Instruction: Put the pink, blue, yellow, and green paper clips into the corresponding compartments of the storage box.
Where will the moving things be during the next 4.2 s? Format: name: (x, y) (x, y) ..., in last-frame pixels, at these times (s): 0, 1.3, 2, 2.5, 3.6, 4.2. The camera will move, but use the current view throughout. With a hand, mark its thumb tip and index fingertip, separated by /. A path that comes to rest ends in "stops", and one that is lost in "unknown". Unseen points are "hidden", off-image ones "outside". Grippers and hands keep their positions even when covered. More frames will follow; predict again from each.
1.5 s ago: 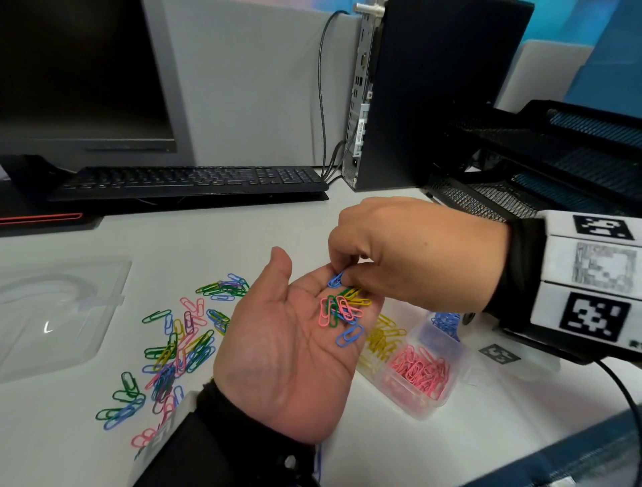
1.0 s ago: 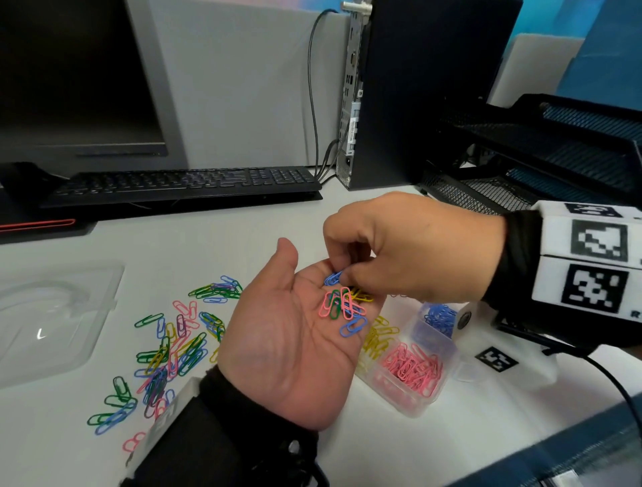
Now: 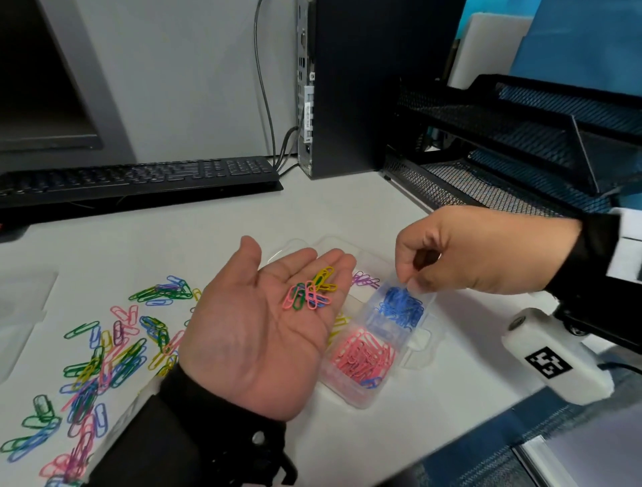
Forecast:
handful of mixed-color paper clips: (309, 292) (306, 290) (289, 284) (287, 283) (289, 285) (254, 278)
small bunch of yellow paper clips: (323, 280) (315, 278) (294, 268) (289, 267) (292, 266) (318, 247)
pair of blue paper clips: hidden (311, 296) (296, 288) (296, 285) (302, 291) (270, 281)
left hand: (261, 233)/(330, 249) (238, 232)/(315, 240) (225, 237)/(298, 236) (229, 239)/(296, 235) (231, 234)/(310, 229) (196, 235)/(267, 232)
right hand: (409, 287)/(405, 283) (318, 268)/(317, 270) (295, 286)/(299, 281) (302, 283)/(309, 280) (299, 266)/(300, 259) (317, 255)/(322, 256)

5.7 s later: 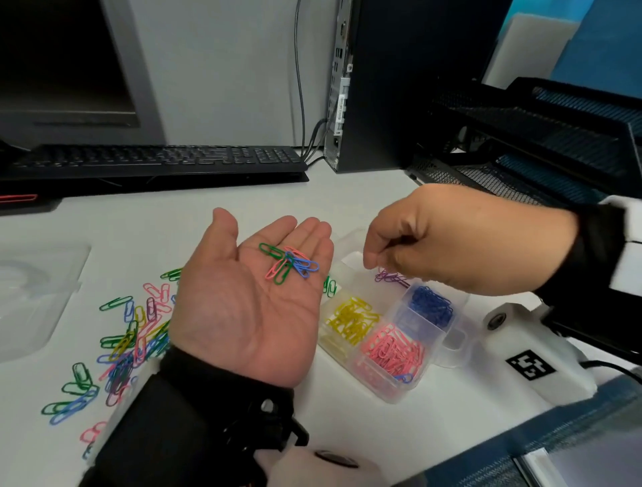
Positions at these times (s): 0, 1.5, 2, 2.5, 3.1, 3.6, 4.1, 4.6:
handful of mixed-color paper clips: (288, 262) hidden hidden (321, 280) (322, 286) (302, 276) (308, 278) (316, 284)
pair of blue paper clips: (303, 265) hidden hidden (336, 286) (335, 287) (375, 256) (426, 295) hidden
right hand: (379, 257)/(364, 267) (389, 339)/(397, 356) (423, 314)/(393, 334) (438, 255)/(426, 269) (334, 293)/(342, 278) (382, 263)/(387, 261) (419, 245)/(414, 249) (330, 276)/(324, 265)

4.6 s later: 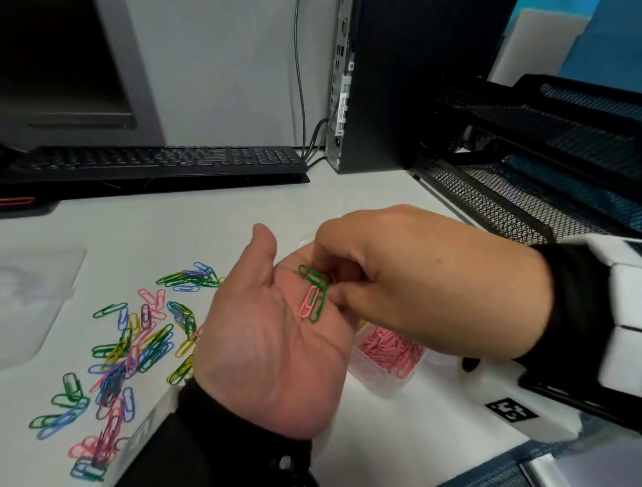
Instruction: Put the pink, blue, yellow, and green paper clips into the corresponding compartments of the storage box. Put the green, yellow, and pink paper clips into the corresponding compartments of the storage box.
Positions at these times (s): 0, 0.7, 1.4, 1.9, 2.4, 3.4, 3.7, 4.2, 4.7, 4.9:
handful of mixed-color paper clips: (314, 292) (310, 293) (314, 292) (315, 308) (314, 313) (297, 238) hidden hidden hidden hidden
small bunch of pink paper clips: (323, 276) (317, 274) (306, 291) (300, 302) (300, 308) (418, 254) (430, 262) (412, 266) (390, 352) hidden
left hand: (261, 230)/(353, 238) (252, 228)/(332, 224) (260, 227)/(349, 219) (252, 228)/(329, 217) (255, 237)/(331, 224) (324, 196)/(331, 215) (340, 202)/(334, 226) (343, 215)/(336, 232) (238, 233)/(234, 227) (149, 252)/(157, 234)
right hand: (328, 286)/(322, 273) (321, 281)/(297, 268) (307, 250)/(313, 250) (308, 297)/(301, 299) (308, 298)/(305, 300) (401, 256)/(410, 260) (411, 272)/(418, 274) (398, 272)/(407, 276) (386, 286)/(369, 288) (334, 431)/(324, 412)

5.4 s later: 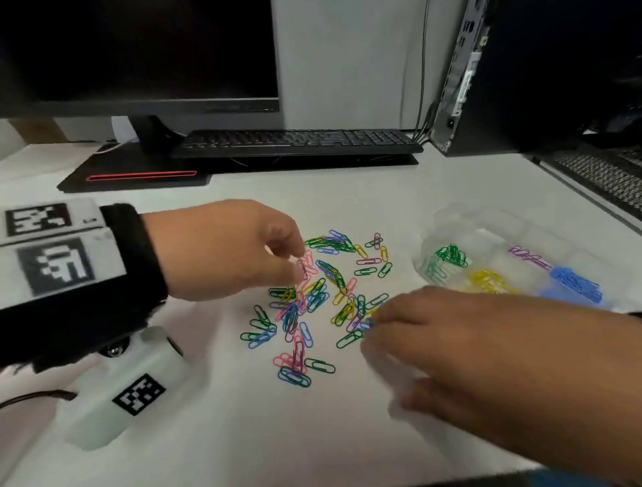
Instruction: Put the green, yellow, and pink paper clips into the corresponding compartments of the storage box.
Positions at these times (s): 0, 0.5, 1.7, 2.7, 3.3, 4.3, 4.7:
bunch of green, yellow and blue paper clips: hidden (339, 286) (356, 255) (422, 221) (540, 216) (542, 223) (545, 222)
bunch of yellow, purple, green and blue paper clips: hidden (309, 292) (307, 257) (385, 250) (459, 233) (492, 227) (501, 235)
pile of assorted colored paper clips: (316, 301) (320, 314) (334, 308) stops
left hand: (314, 273)/(309, 260) (314, 323)/(312, 289) (310, 250)/(328, 244) (396, 239)/(393, 238) (456, 228)/(448, 224) (487, 220)/(477, 219) (491, 230)/(485, 234)
right hand: (382, 397)/(359, 346) (328, 329)/(336, 282) (354, 262)/(358, 255) (416, 233)/(423, 236) (539, 227)/(544, 231) (543, 231)/(549, 233) (546, 231)/(551, 235)

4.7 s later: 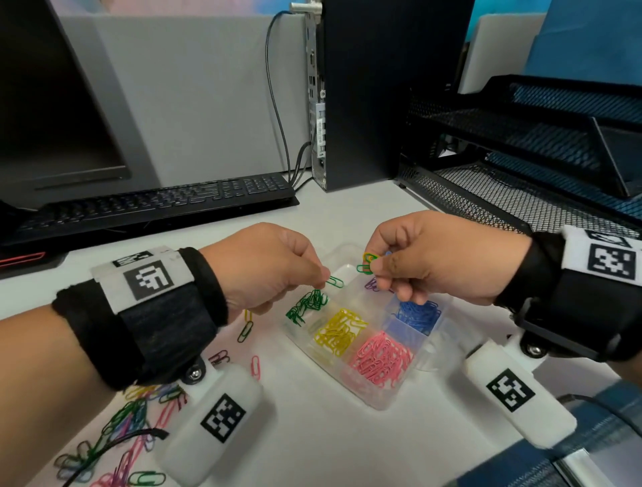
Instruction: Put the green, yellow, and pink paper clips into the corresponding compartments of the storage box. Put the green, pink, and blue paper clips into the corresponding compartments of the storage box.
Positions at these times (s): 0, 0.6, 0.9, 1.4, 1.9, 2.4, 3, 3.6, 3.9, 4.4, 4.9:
bunch of green, yellow and blue paper clips: (368, 263) (323, 264) (324, 262) (339, 271) (384, 287) hidden hidden hidden hidden hidden hidden
bunch of yellow, purple, green and blue paper clips: (333, 282) hidden hidden hidden hidden (299, 283) (363, 285) (379, 267) (378, 264) (421, 250) (368, 256)
left hand: (325, 278)/(318, 284) (315, 275)/(306, 280) (306, 265)/(296, 274) (299, 260)/(299, 270) (305, 255)/(307, 271) (330, 245)/(336, 266) (347, 211)/(389, 246) (379, 287)/(406, 254) (371, 281)/(399, 253) (437, 266)/(448, 254) (364, 264)/(380, 263)
right hand: (372, 270)/(373, 275) (325, 269)/(324, 274) (326, 272)/(328, 278) (340, 268)/(340, 285) (361, 278)/(346, 297) (407, 268)/(385, 275) (354, 300)/(361, 278) (383, 264)/(383, 261) (401, 248)/(390, 246) (441, 226)/(429, 222) (422, 250)/(416, 250)

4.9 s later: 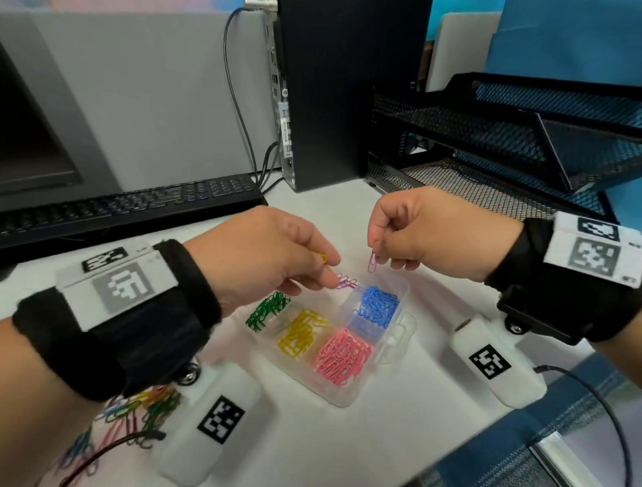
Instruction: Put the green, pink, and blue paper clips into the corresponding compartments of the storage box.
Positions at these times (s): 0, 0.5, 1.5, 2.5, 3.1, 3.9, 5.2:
bunch of yellow, green and pink paper clips: hidden hidden (147, 403) (194, 292) (330, 256) (361, 285) (293, 257)
pile of assorted colored paper clips: (135, 410) (135, 410) (128, 421) (150, 410) stops
left hand: (319, 266)/(336, 265) (237, 282)/(246, 263) (106, 456)/(99, 427) (148, 341)/(159, 336) (194, 344)/(195, 345) (199, 346)/(193, 349) (203, 346)/(197, 350)
right hand: (380, 249)/(373, 249) (355, 250)/(336, 247) (143, 431)/(147, 386) (189, 314)/(185, 317) (328, 268)/(320, 265) (366, 287)/(349, 298) (294, 263)/(276, 272)

